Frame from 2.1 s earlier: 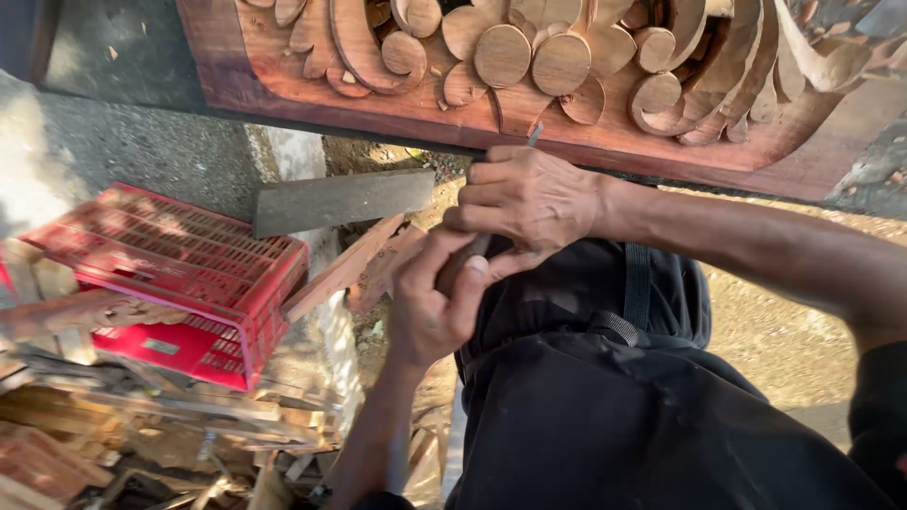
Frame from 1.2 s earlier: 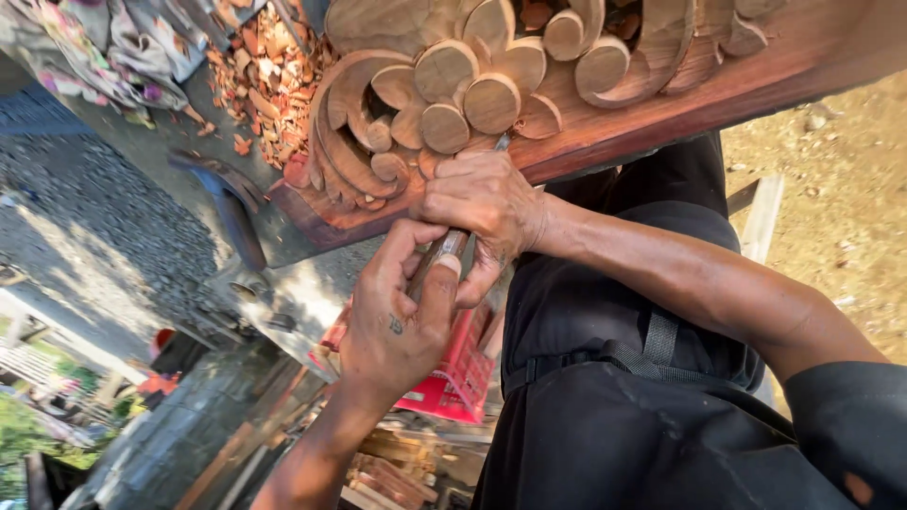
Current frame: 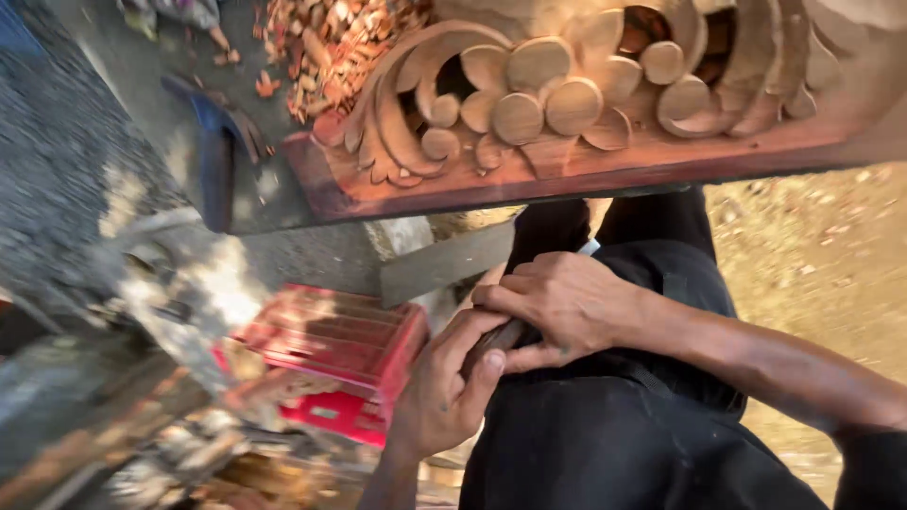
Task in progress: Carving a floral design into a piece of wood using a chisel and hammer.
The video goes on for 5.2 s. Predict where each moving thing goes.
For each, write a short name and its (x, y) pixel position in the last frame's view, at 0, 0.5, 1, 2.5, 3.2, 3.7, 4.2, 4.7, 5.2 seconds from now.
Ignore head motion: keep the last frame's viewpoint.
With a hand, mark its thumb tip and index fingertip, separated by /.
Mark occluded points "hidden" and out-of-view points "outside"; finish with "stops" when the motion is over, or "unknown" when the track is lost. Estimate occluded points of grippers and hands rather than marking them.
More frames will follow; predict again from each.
narrow chisel with dark wooden handle: (522, 319) (504, 278) (509, 270) (515, 268) (515, 267) (513, 264) (528, 216) outside hidden
left hand: (503, 352)/(509, 321) (518, 303)/(527, 286) (522, 297)/(531, 297) (528, 296)/(534, 285) (525, 291)/(529, 279) (536, 294)/(544, 281) (420, 375)/(440, 321) (572, 296)/(573, 267) (632, 269)/(613, 240)
right hand: (502, 371)/(488, 303) (525, 313)/(486, 287) (505, 291)/(515, 276) (523, 310)/(531, 273) (515, 312)/(520, 273) (510, 299)/(506, 273) (551, 230)/(550, 202) outside unknown

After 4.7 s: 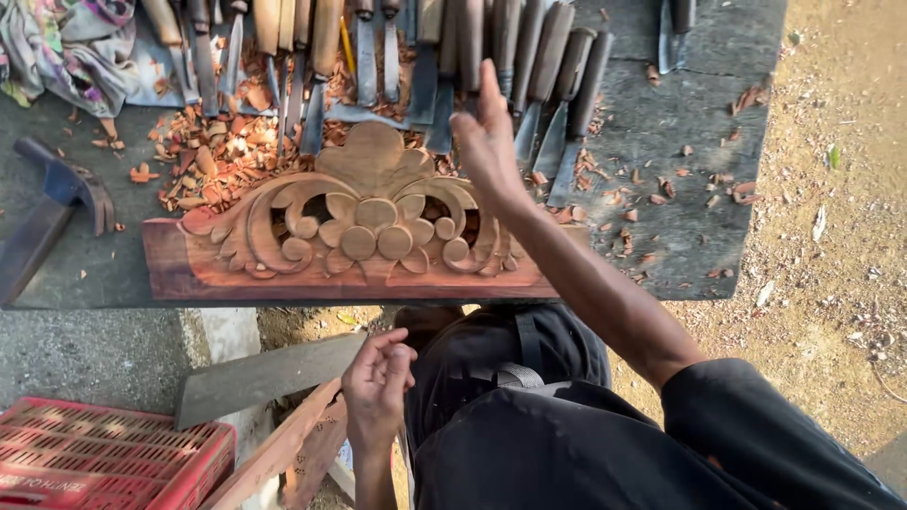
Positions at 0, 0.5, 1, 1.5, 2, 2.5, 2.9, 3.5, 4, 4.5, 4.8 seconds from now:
narrow chisel with brown wooden handle: (682, 20) outside (605, 53) (457, 347) (319, 355) (311, 335) (309, 333) (313, 327) (299, 320) (328, 331) (336, 311)
left hand: (400, 349)/(403, 333) (443, 352)/(432, 333) (446, 352)/(403, 327) (471, 374)/(448, 343) (388, 356)/(371, 340) (382, 329)/(359, 317) (364, 320)/(356, 309) (368, 321)/(360, 309) (347, 317)/(342, 308) (379, 333)/(363, 319) (400, 325)/(374, 303)
right hand: (464, 121)/(495, 61) (651, 46)/(671, 16) (632, 90)/(621, 96) (490, 330)/(499, 324) (380, 336)/(368, 315) (364, 357)/(326, 339) (372, 346)/(336, 332) (368, 342)/(333, 326) (362, 342)/(321, 326) (383, 360)/(338, 334) (380, 344)/(343, 320)

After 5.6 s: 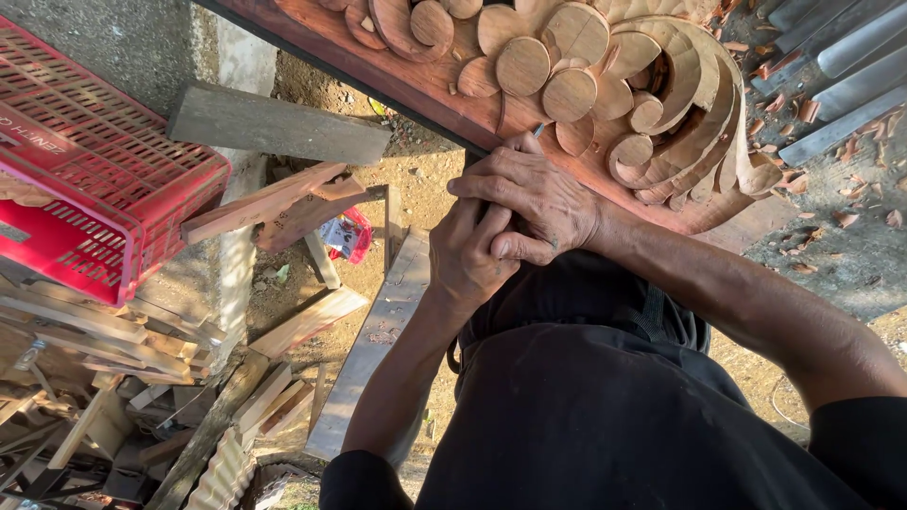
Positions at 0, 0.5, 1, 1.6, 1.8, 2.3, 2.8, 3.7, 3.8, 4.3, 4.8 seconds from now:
narrow chisel with brown wooden handle: (503, 191) (505, 193) (507, 167) (581, 256) (536, 227) (478, 251) (412, 225) (445, 236) (456, 225) (576, 178) (594, 201)
left hand: (521, 221)/(512, 182) (522, 225)/(515, 184) (524, 209)/(518, 194) (463, 253)/(468, 228) (397, 192)/(402, 169) outside outside outside outside outside outside
right hand: (494, 256)/(459, 183) (496, 253)/(468, 181) (498, 231)/(479, 174) (552, 247)/(567, 188) (497, 211)/(544, 128) (467, 180)/(500, 160) (416, 157)/(507, 124) (451, 162)/(506, 145) (461, 159)/(515, 135) (550, 122)/(607, 100) (563, 172)/(604, 141)

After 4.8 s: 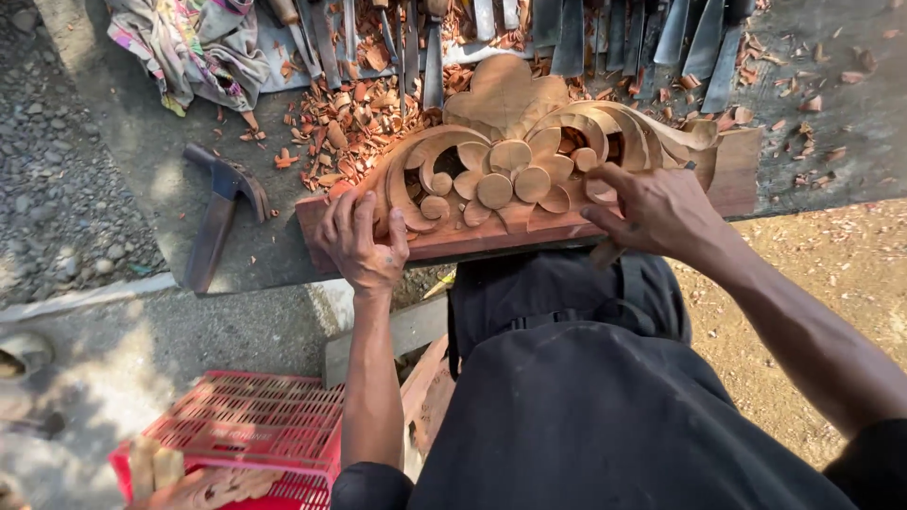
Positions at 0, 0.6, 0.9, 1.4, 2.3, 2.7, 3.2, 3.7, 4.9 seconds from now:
narrow chisel with brown wooden handle: (638, 220) (575, 233) (575, 223) outside outside stops
carved floral wooden panel: (512, 170) (512, 170) (512, 170) (512, 170) (512, 170) (512, 170) (512, 170) (512, 170) (523, 132)
left hand: (396, 208)/(371, 195) (393, 204)/(372, 194) (389, 202)/(368, 191) (386, 200)/(364, 191) (393, 200)/(373, 187) (372, 44)/(322, 6) outside (644, 54)/(635, 32) (373, 210)/(342, 195)
right hand: (581, 216)/(591, 184) (536, 220)/(551, 139) (529, 210)/(551, 134) outside outside outside outside unknown

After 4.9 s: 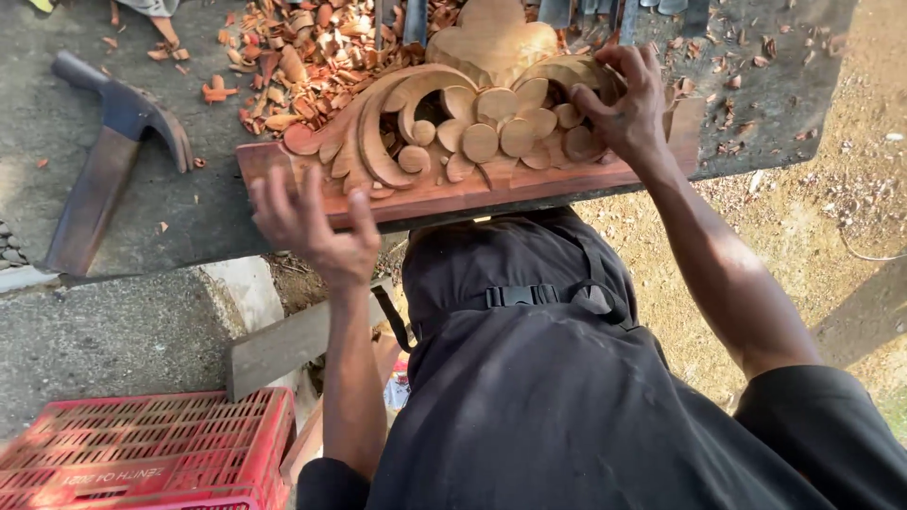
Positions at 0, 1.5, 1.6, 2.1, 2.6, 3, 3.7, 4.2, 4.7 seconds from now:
carved floral wooden panel: (496, 120) (500, 130) (501, 124) (502, 93) stops
left hand: (349, 189)/(308, 169) (389, 141)/(323, 122) (389, 143)/(322, 124) (398, 126)/(324, 111) (394, 124)/(320, 109) (388, 120)/(319, 106) (376, 122)/(308, 113) (375, 121)/(309, 113) (370, 112)/(311, 100)
right hand: (581, 92)/(603, 60) (621, 183)/(610, 153) (622, 182)/(610, 152) outside outside outside outside outside outside

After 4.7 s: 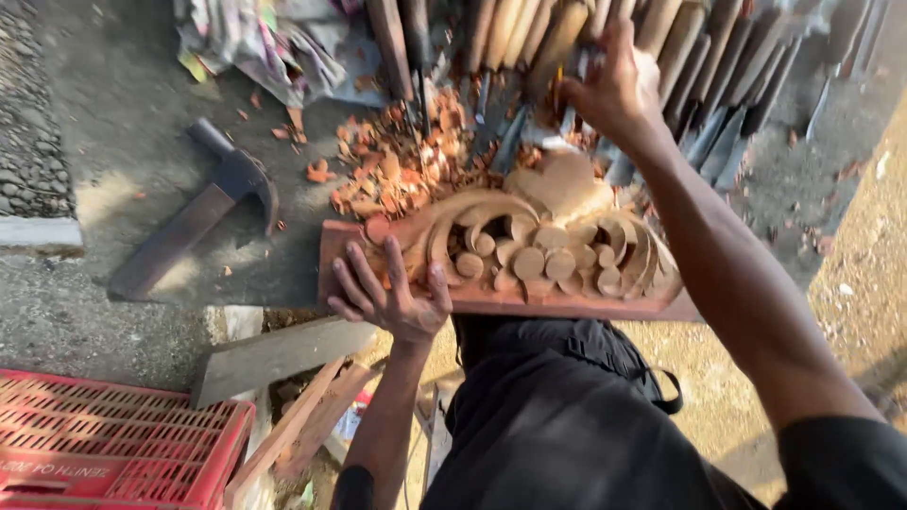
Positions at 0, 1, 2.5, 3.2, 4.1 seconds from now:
wide flat chisel with dark handle: hidden (649, 181) hidden (645, 477) (620, 441)
left hand: (434, 268)/(389, 240) (418, 267)/(386, 235) (597, 448)/(597, 459) outside/(632, 495) (643, 457)/(623, 437)
right hand: (579, 72)/(606, 39) (683, 193)/(631, 209) unknown

